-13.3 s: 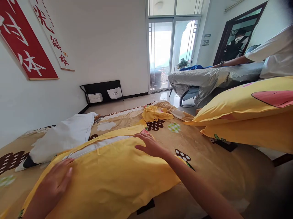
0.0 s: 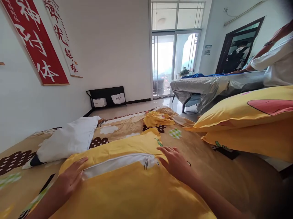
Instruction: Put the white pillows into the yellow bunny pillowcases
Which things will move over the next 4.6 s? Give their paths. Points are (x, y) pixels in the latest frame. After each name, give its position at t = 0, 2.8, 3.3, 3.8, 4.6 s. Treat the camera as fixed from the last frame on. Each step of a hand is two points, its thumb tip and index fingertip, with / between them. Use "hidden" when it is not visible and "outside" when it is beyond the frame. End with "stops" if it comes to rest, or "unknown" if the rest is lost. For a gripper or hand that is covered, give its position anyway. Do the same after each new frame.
yellow bunny pillowcase: (121, 182) (110, 169) (118, 160) (117, 152) (120, 157)
white pillow: (117, 165) hidden hidden (145, 156) (134, 171)
right hand: (161, 157)/(155, 150) (158, 139)/(153, 138) (152, 140)/(149, 138) (150, 131)/(151, 134) (142, 105)/(146, 107)

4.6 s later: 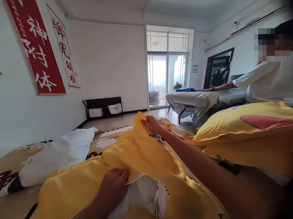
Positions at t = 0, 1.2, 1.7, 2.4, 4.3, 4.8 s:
yellow bunny pillowcase: (124, 179) (131, 199) (131, 195) (111, 193) (88, 206) (88, 206)
white pillow: (140, 196) (136, 184) (130, 173) (127, 176) outside outside
left hand: (121, 184)/(124, 188) (126, 179)/(122, 188) (117, 161)/(115, 165) (120, 173)/(115, 185) (173, 210)/(171, 199) (186, 195)/(184, 195)
right hand: (144, 119)/(148, 121) (158, 140)/(159, 144) (180, 178)/(186, 189) (169, 164)/(168, 162) (194, 218)/outside outside

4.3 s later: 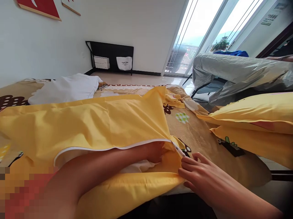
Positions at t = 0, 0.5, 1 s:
white pillow: (135, 167) (84, 164) hidden
left hand: (161, 160)/(162, 153) (177, 154)/(175, 154) unknown

